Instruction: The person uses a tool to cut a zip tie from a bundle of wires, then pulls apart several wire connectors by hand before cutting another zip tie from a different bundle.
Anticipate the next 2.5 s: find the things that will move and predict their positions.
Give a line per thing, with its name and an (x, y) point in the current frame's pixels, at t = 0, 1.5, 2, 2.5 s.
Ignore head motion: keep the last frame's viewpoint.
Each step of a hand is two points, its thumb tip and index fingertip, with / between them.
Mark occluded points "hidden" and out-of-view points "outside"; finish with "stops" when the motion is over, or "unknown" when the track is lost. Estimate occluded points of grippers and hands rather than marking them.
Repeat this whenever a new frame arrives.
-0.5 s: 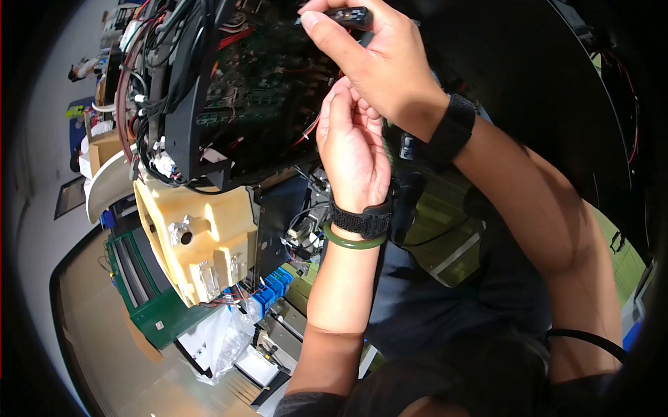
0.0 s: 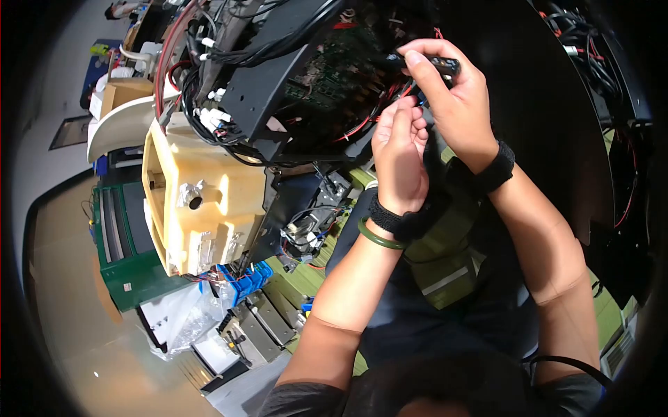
black-handled screwdriver: (433, 65) (456, 42) (446, 30) (444, 19)
left hand: (403, 103)/(413, 99) (397, 93)/(406, 89) (408, 93)/(416, 86) (420, 87)/(429, 81)
right hand: (412, 58)/(408, 56) (442, 38)/(444, 26) (431, 25)/(433, 14) (429, 16)/(430, 3)

